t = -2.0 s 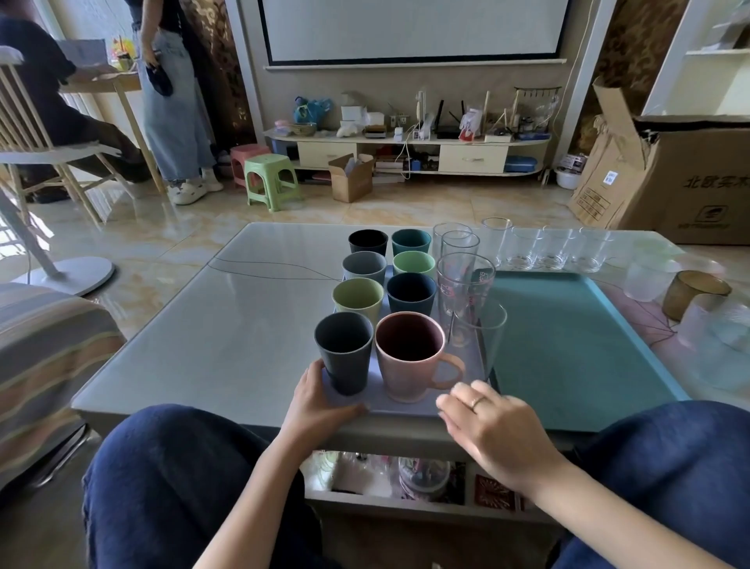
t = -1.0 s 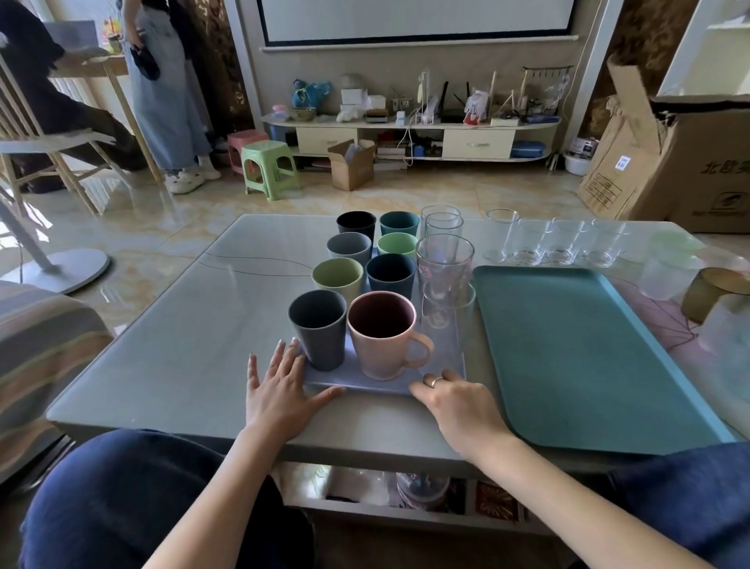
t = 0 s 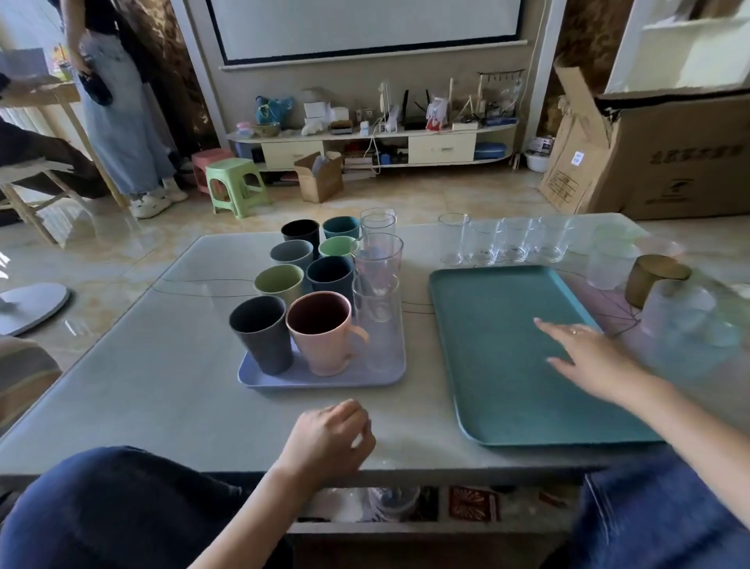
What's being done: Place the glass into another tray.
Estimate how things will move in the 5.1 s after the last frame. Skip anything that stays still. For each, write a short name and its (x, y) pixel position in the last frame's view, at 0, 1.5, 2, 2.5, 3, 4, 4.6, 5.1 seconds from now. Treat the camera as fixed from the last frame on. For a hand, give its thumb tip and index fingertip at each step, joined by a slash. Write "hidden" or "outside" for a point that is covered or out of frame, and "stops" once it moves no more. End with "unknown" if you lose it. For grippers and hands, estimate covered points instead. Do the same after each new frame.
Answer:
teal tray: (527, 346) (505, 349) (514, 350) (514, 350) (517, 345) (516, 350) stops
clear glass tumbler: (452, 238) (458, 238) (451, 258) (442, 257) stops
clear glass tumbler: (483, 241) (483, 241) (483, 241) (483, 241) (483, 241) (455, 292) (436, 297) (432, 289)
left hand: (365, 423)/(360, 432) (457, 234)/(456, 233) (448, 251)/(449, 247) (436, 254)/(438, 251) (492, 236)/(489, 218) (472, 285)/(466, 289) (452, 288)/(449, 292) (519, 251)/(521, 232)
right hand: (546, 359)/(537, 318) (564, 314)/(571, 317) (595, 351)/(587, 321) (591, 359)/(576, 345) (585, 356)/(570, 341) (588, 359)/(574, 345) (587, 356)/(575, 343) (580, 357)/(559, 322)

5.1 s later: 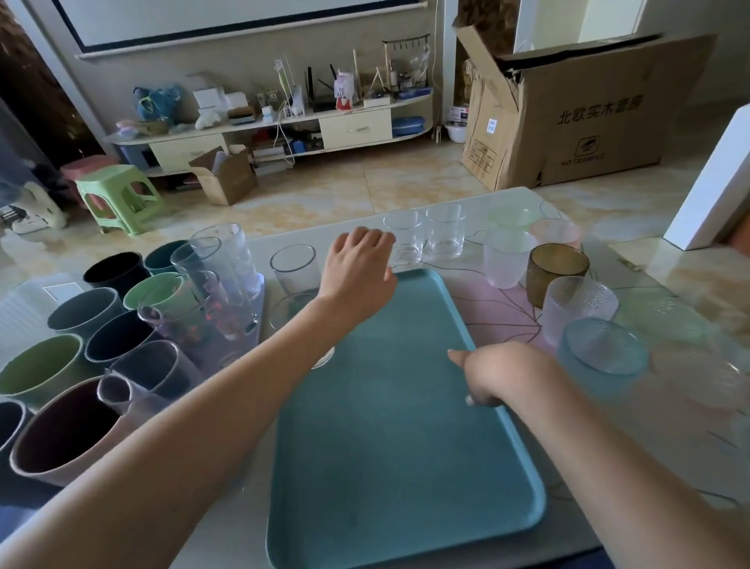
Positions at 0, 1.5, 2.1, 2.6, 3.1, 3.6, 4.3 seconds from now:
teal tray: (389, 405) (396, 399) (392, 402) (387, 381) (387, 381) (396, 407) (396, 397)
clear glass tumbler: (404, 237) (324, 379) (312, 384) stops
clear glass tumbler: (445, 231) (445, 231) (445, 231) (451, 230) (443, 236) (411, 273) (310, 454)
left hand: (385, 266)/(388, 239) (303, 421)/(316, 416) (332, 340)/(331, 334) (432, 224)/(451, 206) (435, 229)/(439, 234) (400, 286)/(400, 282) (295, 489)/(292, 493)
right hand: (472, 393)/(450, 345) (483, 412)/(453, 367) (475, 419)/(448, 374) (475, 412)/(453, 379) (457, 412)/(459, 416) (479, 417)/(460, 376) (468, 423)/(465, 383)

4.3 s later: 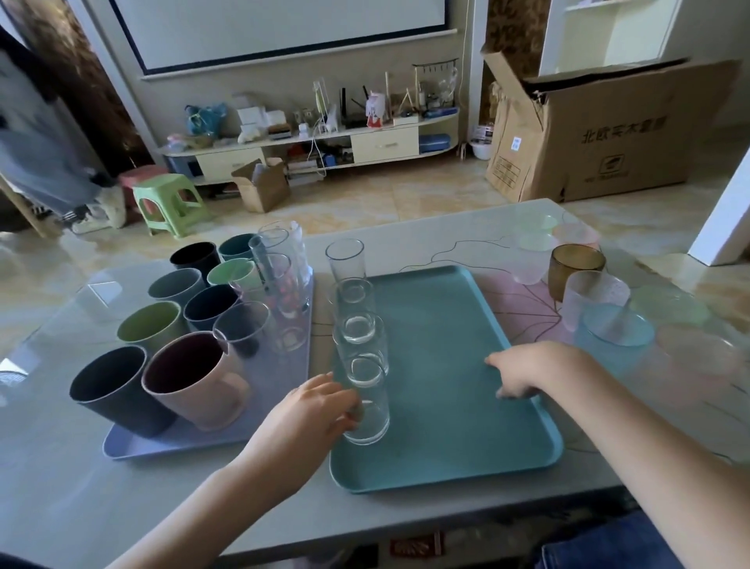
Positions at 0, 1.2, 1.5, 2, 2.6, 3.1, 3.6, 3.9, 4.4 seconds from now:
frosted white textured glass: (531, 258) (530, 260) (496, 248) (402, 262) (403, 269) (397, 261) stops
frosted white textured glass: (593, 300) (566, 297) (559, 297) (466, 308) (446, 304) (428, 303) (407, 300) (408, 300) (403, 290)
left hand: (359, 418)/(356, 422) (522, 257)/(525, 255) (479, 243)/(488, 247) (393, 255)/(396, 259) (401, 266)/(411, 239) (417, 307)/(420, 288) (403, 311)/(401, 308) (415, 304)/(409, 292) (602, 334)/(613, 303)
right hand: (495, 388)/(492, 359) (589, 292)/(582, 293) (578, 285)/(569, 285) (483, 290)/(472, 288) (456, 297)/(453, 295) (438, 291)/(423, 287) (478, 290)/(464, 292) (509, 286)/(493, 291) (684, 337)/(693, 310)

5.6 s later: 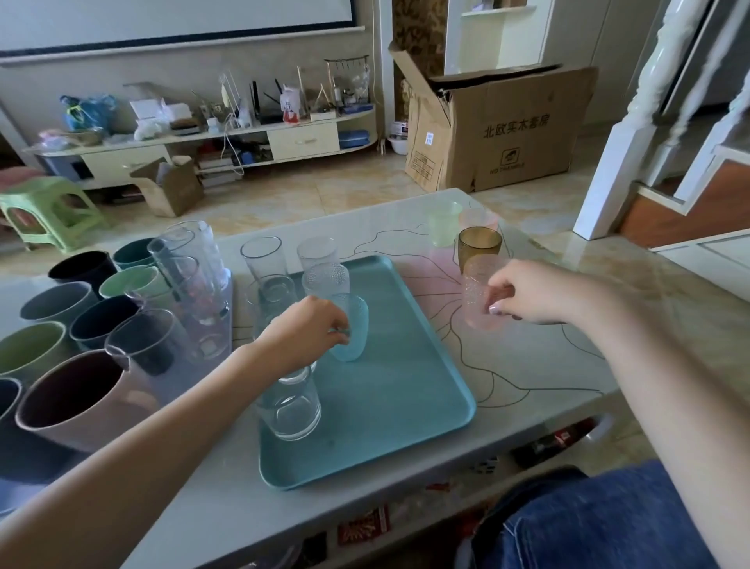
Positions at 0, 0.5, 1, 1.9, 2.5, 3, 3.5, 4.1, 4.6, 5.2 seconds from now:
pink textured glass: (487, 292) (430, 336) (367, 386) (350, 392) stops
amber textured glass: (478, 249) (478, 249) (478, 249) (478, 249) (468, 243) (364, 240) (376, 248) stops
green textured glass: (547, 280) (547, 280) (547, 280) (546, 282) (520, 279) (460, 277) (440, 281) (414, 280) (389, 281) (383, 281)
left hand: (346, 338)/(346, 334) (329, 328)/(345, 312) (336, 373)/(350, 370) (432, 259)/(451, 246) (454, 259)/(460, 265) (365, 254)/(357, 253) (381, 263)/(366, 258) (400, 284)/(403, 274) (376, 281)/(380, 274) (358, 259)/(379, 265)
right hand: (489, 308)/(501, 314) (444, 357)/(438, 358) (407, 380)/(380, 402) (530, 276)/(534, 258) (519, 296)/(511, 290) (461, 290)/(449, 288) (442, 289)/(429, 285) (431, 287)/(416, 288) (406, 292)/(383, 274) (416, 253)/(384, 243)

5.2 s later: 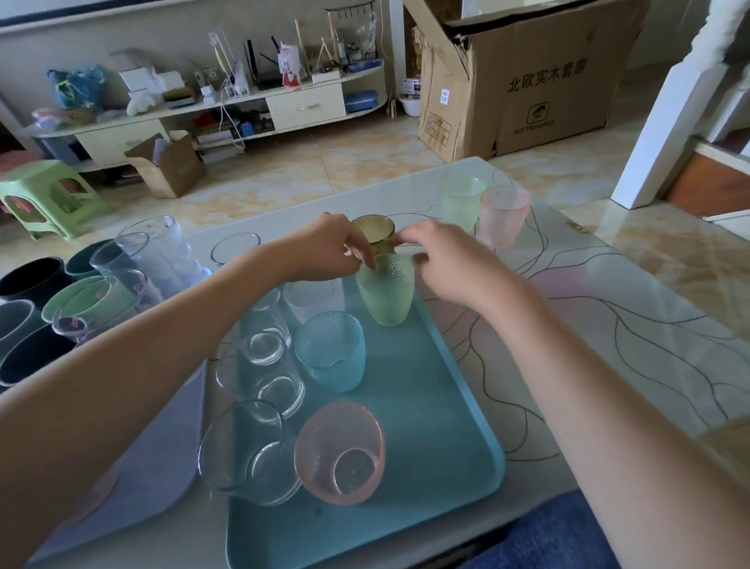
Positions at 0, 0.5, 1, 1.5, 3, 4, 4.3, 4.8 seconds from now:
teal tray: (352, 399) (352, 399) (352, 399) (352, 399) (352, 399) (360, 378) (374, 356) (406, 326)
green textured glass: (462, 203) (467, 200) (461, 192) (458, 254) (396, 359) stops
pink textured glass: (503, 216) (508, 209) (510, 225) (522, 242) (446, 426) (479, 381) stops
left hand: (352, 264)/(379, 271) (458, 202)/(467, 186) (451, 194)/(457, 193) (443, 258)/(454, 253) (200, 362)/(240, 319) (239, 455)/(231, 397) (261, 408)/(255, 355) (296, 353)/(295, 315)
right hand: (426, 255)/(385, 242) (512, 240)/(506, 194) (524, 244)/(517, 237) (545, 247)/(538, 253) (475, 456)/(460, 444) (463, 411)/(476, 422) (477, 397)/(493, 416) (522, 363)/(524, 393)

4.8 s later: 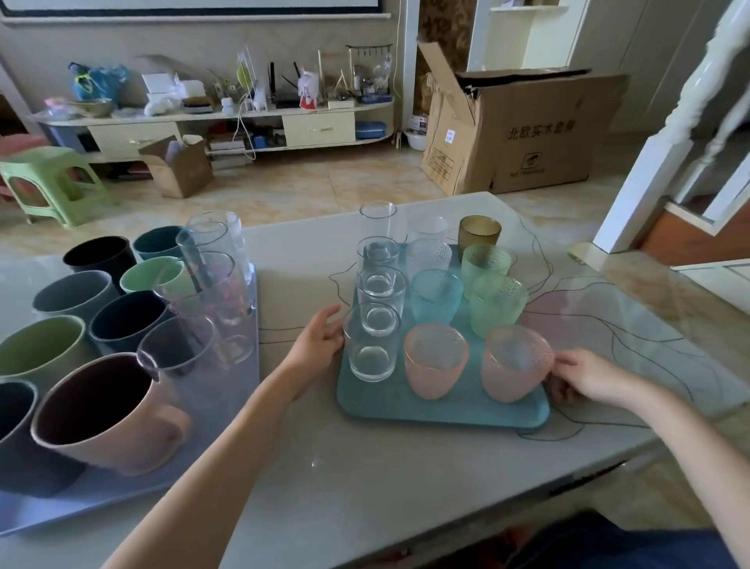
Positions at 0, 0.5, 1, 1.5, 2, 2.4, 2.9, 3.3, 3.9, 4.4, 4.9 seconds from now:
clear glass tumbler: (377, 226) (377, 226) (380, 228) (392, 230) (391, 231) (392, 230) (393, 235) stops
pink textured glass: (435, 360) (435, 360) (435, 360) (435, 360) (435, 360) (435, 360) (435, 360) (435, 360) (435, 360) (434, 357) (439, 339)
pink textured glass: (514, 363) (514, 363) (514, 363) (513, 363) (513, 363) (513, 363) (513, 363) (513, 363) (513, 363) (510, 354) (507, 344)
left hand: (342, 341)/(340, 310) (335, 224)/(344, 226) (364, 218)/(379, 220) (373, 224)/(389, 221) (360, 212)/(385, 222) (385, 205)/(408, 225) (394, 218)/(417, 233) (381, 221)/(405, 229) (309, 293)/(311, 286) (368, 326)/(335, 316) (371, 325)/(346, 314)
right hand: (538, 363)/(540, 388) (546, 238)/(524, 243) (508, 222)/(488, 220) (499, 219)/(476, 215) (503, 209)/(473, 218) (474, 196)/(444, 221) (471, 205)/(443, 223) (485, 203)/(450, 225) (622, 292)/(595, 279) (460, 329)/(545, 352) (482, 316)/(540, 338)

